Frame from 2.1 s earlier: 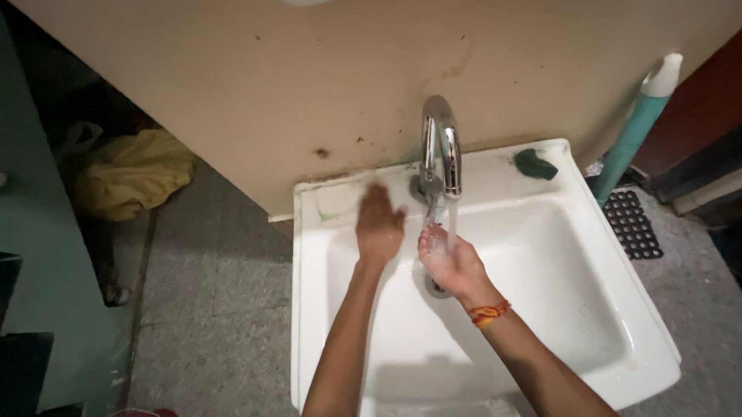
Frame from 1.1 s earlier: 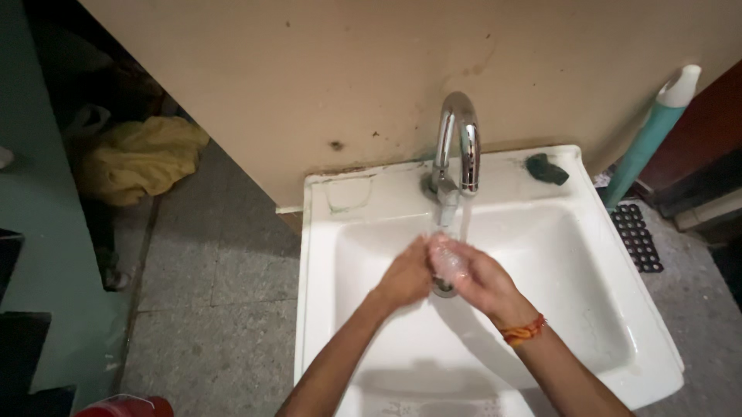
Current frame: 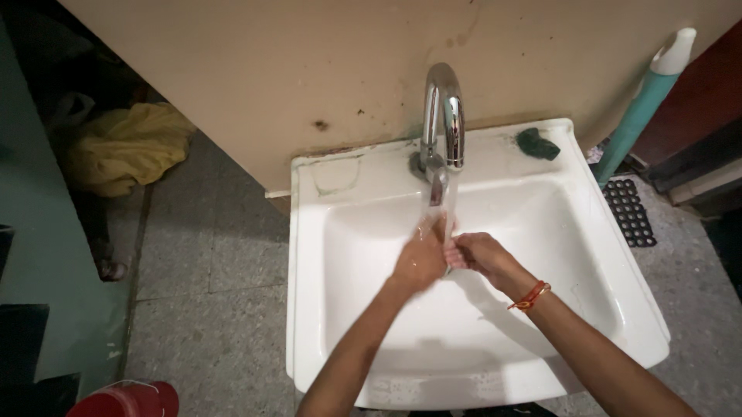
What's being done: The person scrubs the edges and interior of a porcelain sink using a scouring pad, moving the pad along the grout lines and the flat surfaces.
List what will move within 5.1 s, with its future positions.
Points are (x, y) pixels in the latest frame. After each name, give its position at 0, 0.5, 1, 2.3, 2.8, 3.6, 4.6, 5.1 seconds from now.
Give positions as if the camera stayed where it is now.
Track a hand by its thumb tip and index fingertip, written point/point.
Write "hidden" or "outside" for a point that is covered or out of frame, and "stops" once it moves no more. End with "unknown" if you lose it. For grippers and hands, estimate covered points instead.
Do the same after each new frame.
green scouring pad: (537, 144) (537, 144) (537, 144) (537, 144) (537, 144) (537, 144) (539, 150) (518, 148)
left hand: (449, 258)/(441, 231) (430, 223)/(449, 226) (438, 208)/(456, 202) (554, 246)/(548, 227) (542, 236)/(539, 218) (419, 208)/(437, 203) (529, 140)/(536, 127) (517, 156)/(510, 143)
right hand: (462, 239)/(450, 251) (457, 231)/(445, 229) (461, 210)/(450, 208) (568, 236)/(591, 198) (542, 224)/(543, 178) (444, 209)/(431, 212) (572, 154)/(562, 145) (505, 163)/(526, 135)

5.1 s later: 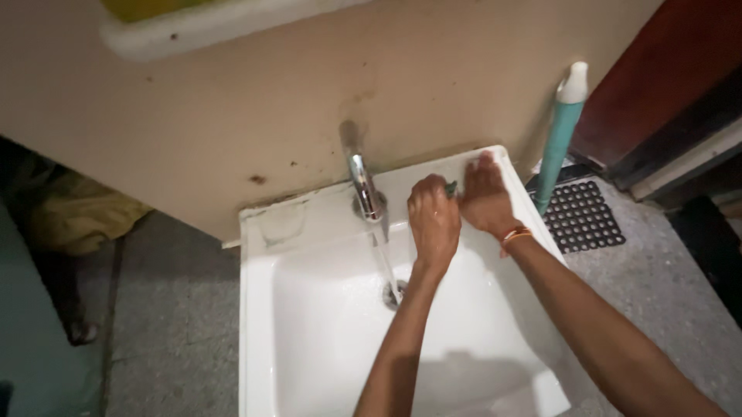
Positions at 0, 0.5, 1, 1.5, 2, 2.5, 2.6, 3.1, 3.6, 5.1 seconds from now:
green scouring pad: (450, 189) (415, 257) (372, 275) (348, 279) (340, 281) (338, 285) (340, 287) (336, 285) (333, 287) (393, 268)
left hand: (452, 195)/(443, 183) (422, 252)/(414, 246) (381, 270)/(373, 264) (341, 270)/(348, 264) (340, 272)/(335, 265) (338, 276)/(337, 270) (338, 277)/(337, 270) (336, 280)/(335, 272) (330, 278)/(330, 272) (380, 250)/(390, 251)
right hand: (455, 192)/(472, 162) (461, 185)/(490, 165) (410, 210)/(408, 183) (403, 268)/(395, 245) (394, 254)/(389, 255) (411, 169)/(406, 170) (393, 175)/(383, 177) (410, 225)/(418, 192) (394, 258)/(392, 261) (434, 253)/(429, 259)

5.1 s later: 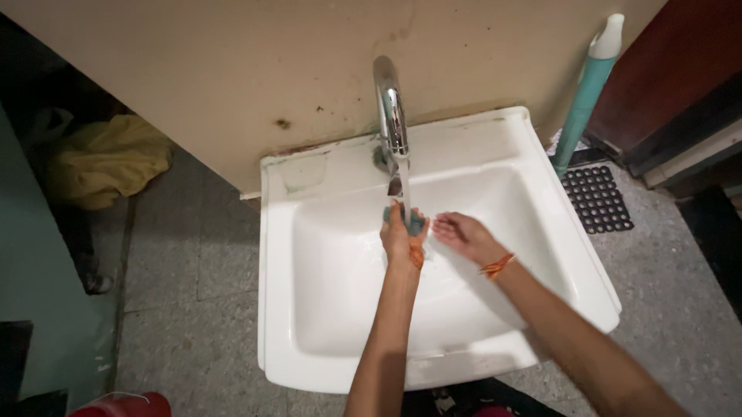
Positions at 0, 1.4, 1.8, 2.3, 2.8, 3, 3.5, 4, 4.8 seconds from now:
green scouring pad: (406, 220) (363, 259) stops
left hand: (394, 202)/(403, 206) (403, 209)/(423, 201) (529, 220)/(531, 210) (557, 273)/(541, 242) (465, 286)/(470, 297) (406, 221)/(419, 229) (418, 198)/(423, 207) (430, 211)/(430, 221) (399, 201)/(414, 205)
right hand: (443, 214)/(438, 219) (439, 200)/(433, 202) (538, 203)/(532, 222) (530, 241)/(517, 234) (511, 339)/(507, 315) (433, 374)/(426, 345) (397, 386)/(382, 357) (396, 329)/(390, 334) (433, 365)/(423, 342)

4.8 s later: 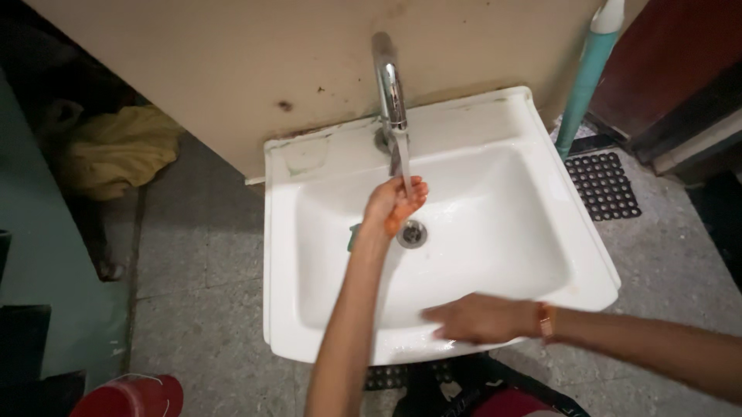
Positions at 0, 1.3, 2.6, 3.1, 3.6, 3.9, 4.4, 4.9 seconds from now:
left hand: (402, 177)/(417, 181) (390, 170)/(406, 166) (409, 261)/(411, 260) (377, 171)/(396, 161) (377, 181)/(395, 167) (376, 249)/(395, 237) (420, 268)/(438, 273) (392, 194)/(410, 185)
right hand: (433, 332)/(424, 313) (423, 158)/(413, 159) (407, 257)/(412, 268) (406, 164)/(403, 168) (411, 169)/(403, 173) (407, 229)/(403, 233) (437, 312)/(448, 312) (419, 194)/(410, 201)

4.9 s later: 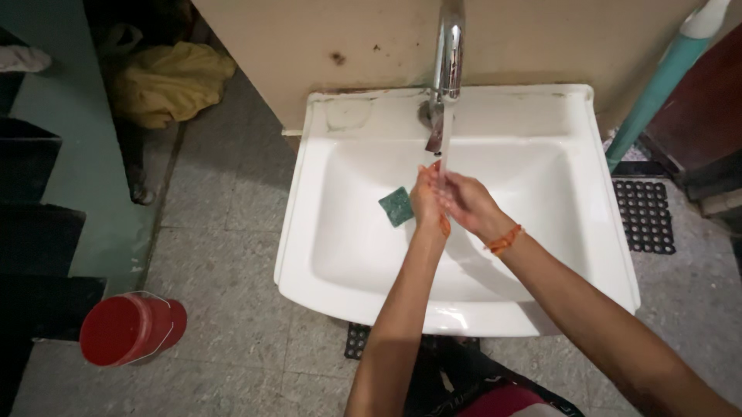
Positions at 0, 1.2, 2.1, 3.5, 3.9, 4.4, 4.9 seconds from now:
left hand: (421, 168)/(441, 162) (504, 159)/(518, 154) (407, 169)/(428, 155) (409, 166)/(421, 153) (376, 165)/(388, 146) (407, 160)/(428, 155) (419, 124)/(432, 121)
right hand: (448, 173)/(437, 178) (510, 181)/(509, 161) (440, 156)/(432, 162) (449, 157)/(434, 153) (405, 137)/(383, 145) (436, 152)/(433, 154) (446, 121)/(439, 118)

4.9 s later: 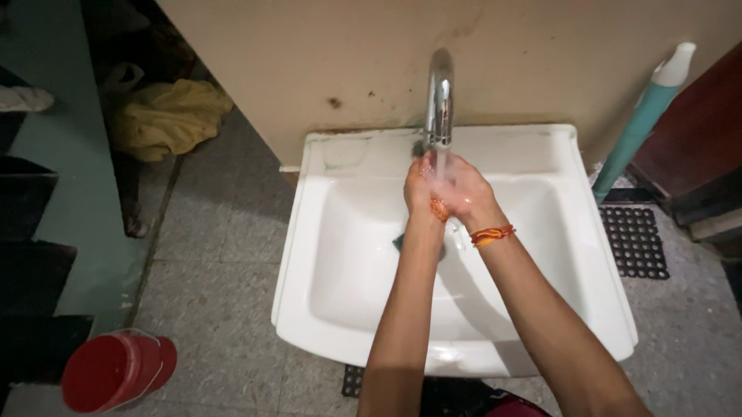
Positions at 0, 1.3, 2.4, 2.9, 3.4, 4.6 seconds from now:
left hand: (417, 160)/(429, 157) (426, 112)/(443, 111) (404, 172)/(427, 163) (449, 172)/(468, 163) (448, 40)/(451, 21) (416, 170)/(433, 166)
right hand: (442, 158)/(436, 156) (428, 66)/(414, 65) (440, 167)/(434, 168) (486, 172)/(477, 170) (453, 35)/(435, 22) (444, 167)/(436, 169)

